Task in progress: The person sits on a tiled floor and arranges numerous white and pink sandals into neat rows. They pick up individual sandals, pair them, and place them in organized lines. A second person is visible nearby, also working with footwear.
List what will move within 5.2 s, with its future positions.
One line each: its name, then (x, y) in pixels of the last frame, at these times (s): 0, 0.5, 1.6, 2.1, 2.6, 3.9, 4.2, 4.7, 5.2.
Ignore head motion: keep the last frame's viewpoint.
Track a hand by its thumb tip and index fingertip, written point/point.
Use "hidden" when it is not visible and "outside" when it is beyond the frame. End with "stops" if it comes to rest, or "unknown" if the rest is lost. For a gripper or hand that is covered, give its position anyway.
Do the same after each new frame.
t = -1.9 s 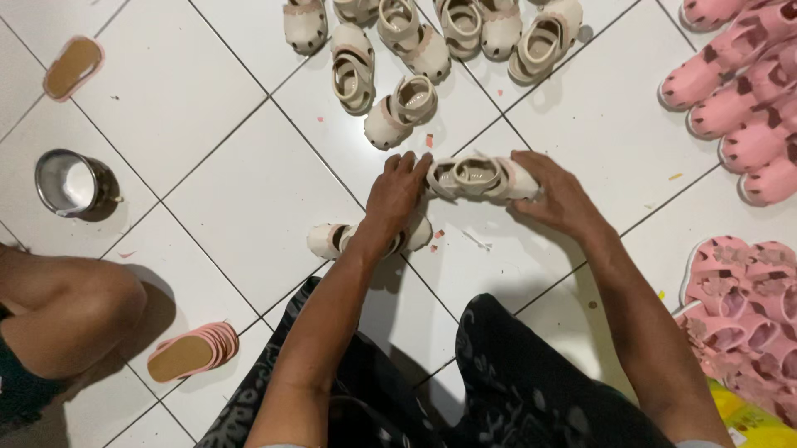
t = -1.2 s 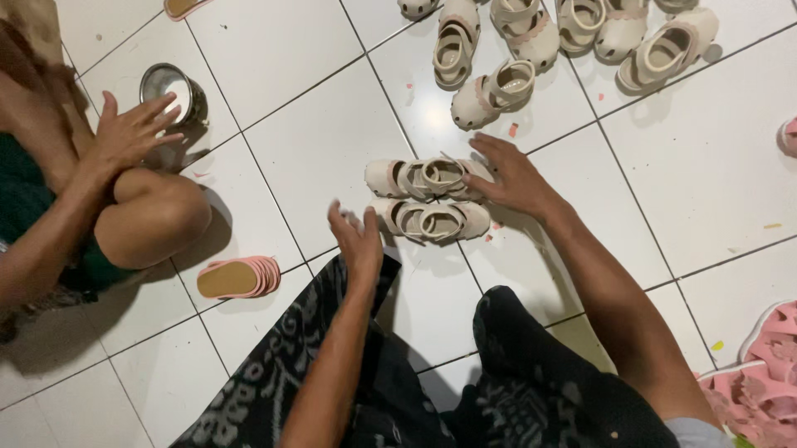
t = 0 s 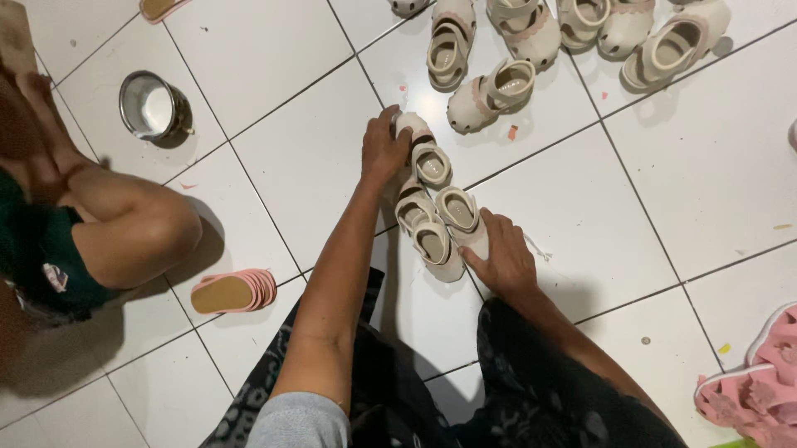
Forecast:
white sandal: (422, 149) (430, 159) (461, 179) stops
white sandal: (450, 45) (450, 45) (450, 45) (514, 165) (498, 165) (475, 166) (492, 170) stops
white sandal: (491, 96) (491, 96) (492, 94) (581, 166) (588, 191) (527, 208) stops
white sandal: (583, 20) (583, 20) (583, 20) (583, 20) (583, 20) (583, 20) (583, 20) outside (554, 125)
white sandal: (526, 30) (526, 30) (526, 30) (526, 30) (526, 30) (526, 30) (514, 14) (603, 173) (610, 183)
left hand: (409, 129)/(395, 105) (410, 134)/(413, 118) (419, 108)/(432, 67) (528, 162)/(521, 173) (466, 152)/(455, 153) (456, 143)/(450, 121) (476, 101)/(472, 80) (545, 44)/(551, 40) (524, 105)/(514, 86)
right hand: (461, 255)/(484, 210) (469, 250)/(489, 210) (496, 130)/(514, 92) (559, 212)/(611, 150) (587, 228)/(610, 179) (507, 93)/(526, 28) (493, 83)/(515, 18) (571, 210)/(593, 188) (601, 226)/(620, 200)

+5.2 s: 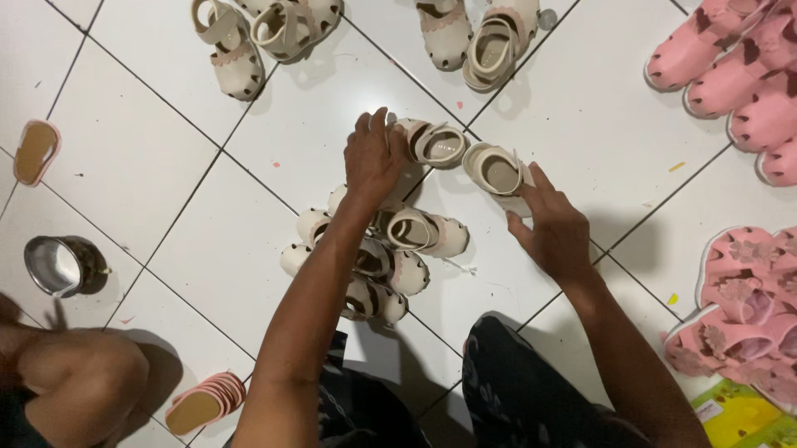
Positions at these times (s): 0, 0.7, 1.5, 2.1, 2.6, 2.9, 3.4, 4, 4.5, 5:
nested pair of small white sandals: (354, 294) (354, 294) (354, 294) (354, 294) (354, 294) (354, 294) (332, 279) (329, 270) (331, 271) (327, 260)
white sandal: (377, 218) (377, 218) (377, 218) (377, 218) (377, 218) (377, 218) (377, 218) (377, 218) (363, 201) (354, 205)
white sandal: (428, 233) (428, 233) (428, 233) (428, 233) (428, 233) (428, 233) (428, 233) (428, 233) (423, 232) (414, 245)
white sandal: (427, 142) (392, 152) (382, 154) (382, 154) (382, 154) (382, 154) (382, 154) (382, 154) (380, 148) (372, 153)
white sandal: (501, 177) (440, 182) (440, 182) (440, 182) (440, 182) (440, 182) (440, 182) (440, 182) (431, 178) (421, 187)
white sandal: (501, 44) (501, 44) (492, 45) (498, 114) (455, 132) (424, 127) (415, 123) (423, 114) (425, 114) (417, 124)
white sandal: (445, 29) (445, 29) (545, 202) (573, 159) (503, 150) (485, 156) (460, 152) (484, 151) (483, 149) (479, 166)
left hand: (397, 130)/(384, 113) (360, 130)/(350, 111) (450, 83)/(461, 51) (484, 140)/(471, 65) (431, 152)/(431, 111) (352, 154)/(345, 129) (369, 305)/(330, 277) (379, 251)/(352, 237) (384, 249)/(360, 246) (375, 257)/(357, 241)
right hand: (513, 215)/(519, 187) (486, 162)/(501, 131) (526, 255)/(559, 176) (568, 194)/(600, 144) (510, 186)/(521, 133) (496, 178)/(518, 123) (439, 172)/(430, 126) (402, 196)/(415, 133) (412, 222)/(411, 134) (416, 185)/(405, 141)

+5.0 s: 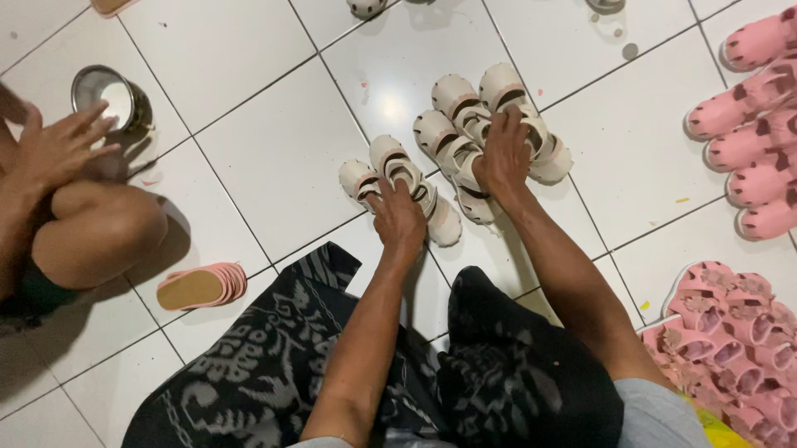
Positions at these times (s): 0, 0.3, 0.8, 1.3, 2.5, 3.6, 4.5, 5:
nested pair of small white sandals: (371, 193) (374, 195) (458, 150) hidden hidden outside outside outside
white sandal: (392, 163) (402, 167) (552, 124) hidden hidden outside outside outside
white sandal: (435, 215) (430, 231) (512, 281) outside hidden outside outside outside
white sandal: (442, 141) (459, 141) (675, 185) outside outside outside outside outside
white sandal: (474, 194) (481, 209) (595, 318) outside outside outside outside outside
white sandal: (462, 107) (484, 113) (728, 183) outside outside outside outside outside
white sandal: (494, 149) (512, 167) (686, 291) outside outside outside outside outside
white sandal: (507, 97) (523, 121) (740, 231) hidden outside outside outside outside
white sandal: (545, 149) (552, 181) (701, 347) hidden hidden outside outside outside
left hand: (414, 205)/(403, 186) (412, 209)/(401, 187) (521, 231)/(515, 178) unknown
right hand: (485, 149)/(492, 107) (471, 145)/(515, 115) (726, 272)/outside outside unknown

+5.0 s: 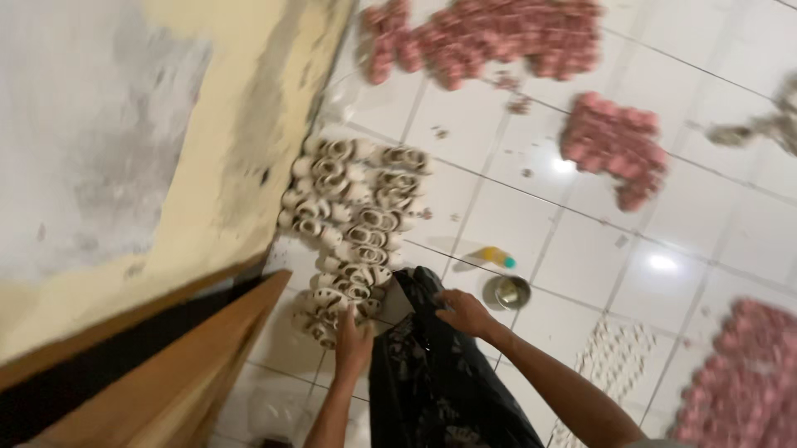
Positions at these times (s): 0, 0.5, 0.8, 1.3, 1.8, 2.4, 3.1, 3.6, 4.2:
left hand: (374, 317)/(352, 295) (420, 362)/(413, 363) (511, 367)/(499, 365) (709, 353)/(692, 351) outside outside outside outside outside
right hand: (435, 313)/(432, 295) (563, 437)/(563, 415) outside outside outside outside outside outside outside

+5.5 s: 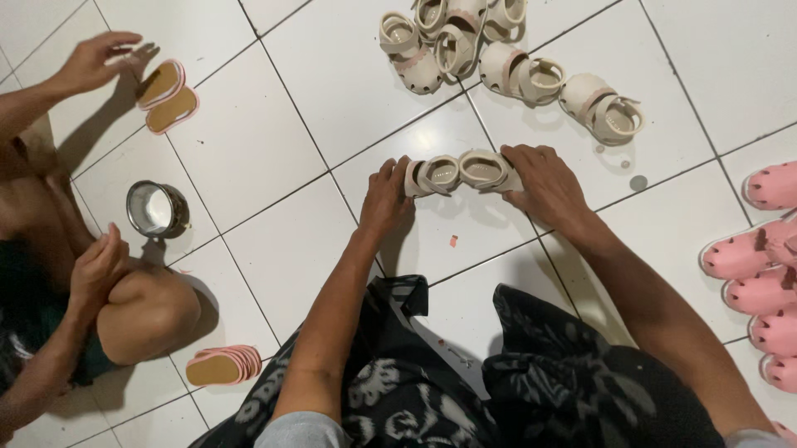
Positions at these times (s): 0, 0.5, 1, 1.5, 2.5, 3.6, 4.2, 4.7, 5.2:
white sandal: (427, 177) (411, 202) (410, 181) stops
white sandal: (491, 172) (448, 213) (447, 222) stops
white sandal: (522, 75) (522, 75) (522, 75) (492, 155) (481, 161) (425, 180) stops
white sandal: (600, 108) (600, 108) (600, 108) (600, 108) (533, 163) (474, 196) stops
white sandal: (410, 52) (410, 52) (410, 52) (410, 52) (410, 52) (410, 52) (474, 152) (471, 136) (440, 139)
white sandal: (460, 37) (460, 37) (460, 37) (460, 37) (460, 37) (468, 65) (558, 157) (541, 140) (487, 149)
left hand: (408, 205)/(405, 159) (379, 226)/(384, 171) (453, 182)/(446, 138) (468, 183)/(470, 141) (456, 188)/(468, 140) (415, 91)/(396, 50) (474, 169)/(454, 103) (445, 158)/(448, 120) (416, 146)/(415, 111)
right hand: (505, 197)/(502, 148) (455, 211)/(465, 159) (556, 155)/(586, 133) (666, 136)/(688, 105) (548, 195)/(537, 143) (469, 106)/(479, 100) (555, 187)/(571, 129) (547, 169)/(562, 120) (491, 155)/(502, 106)

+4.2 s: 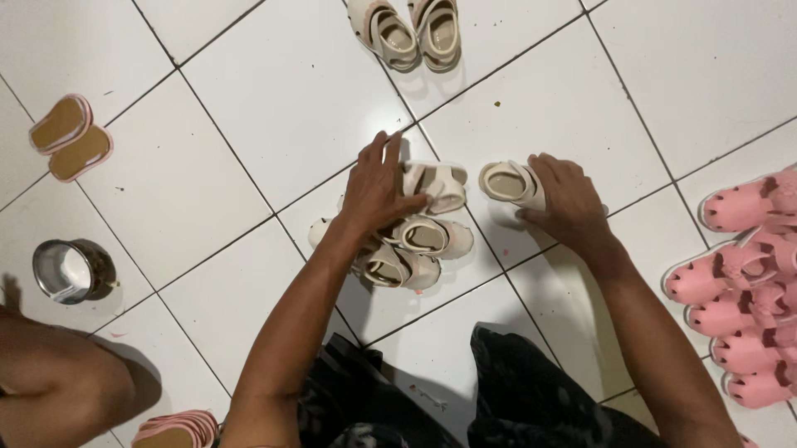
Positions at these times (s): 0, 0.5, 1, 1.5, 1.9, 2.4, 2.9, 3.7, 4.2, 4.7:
white sandal: (339, 241) (339, 241) (339, 241) (339, 241) (339, 241) (339, 241) (339, 241) (320, 262) (326, 249) (327, 225)
white sandal: (386, 227) (386, 227) (386, 227) (386, 227) (386, 227) (386, 227) (386, 227) (386, 227) (367, 207) (373, 197)
white sandal: (430, 188) (426, 168) (392, 175) (400, 177) (400, 177) (400, 177) (400, 177) (379, 175) (380, 168) (383, 164)
white sandal: (517, 185) (498, 165) (443, 181) (446, 185) (446, 185) (446, 185) (446, 185) (443, 175) (441, 180) (444, 192)
white sandal: (385, 32) (385, 32) (385, 32) (397, 45) (438, 105) (428, 109) (408, 130) (391, 142) (394, 136) (397, 133)
white sandal: (437, 31) (437, 31) (437, 31) (534, 93) (557, 138) (509, 113) (468, 140) (476, 132) (474, 136) (476, 161)
left hand: (431, 201)/(404, 132) (401, 188)/(400, 147) (368, 177)/(364, 140) (403, 72)/(403, 73) (401, 107)/(386, 86) (391, 116)/(378, 102) (374, 136)/(358, 117) (409, 265)/(356, 240) (414, 223)/(360, 215) (402, 225)/(374, 210)
right hand: (516, 216)/(528, 157) (507, 196)/(518, 146) (448, 187)/(455, 136) (524, 102)/(535, 100) (558, 183)/(586, 121) (522, 141)/(538, 97) (486, 170)/(497, 122) (428, 193)/(423, 140) (412, 193)/(412, 143) (403, 195)/(404, 147)

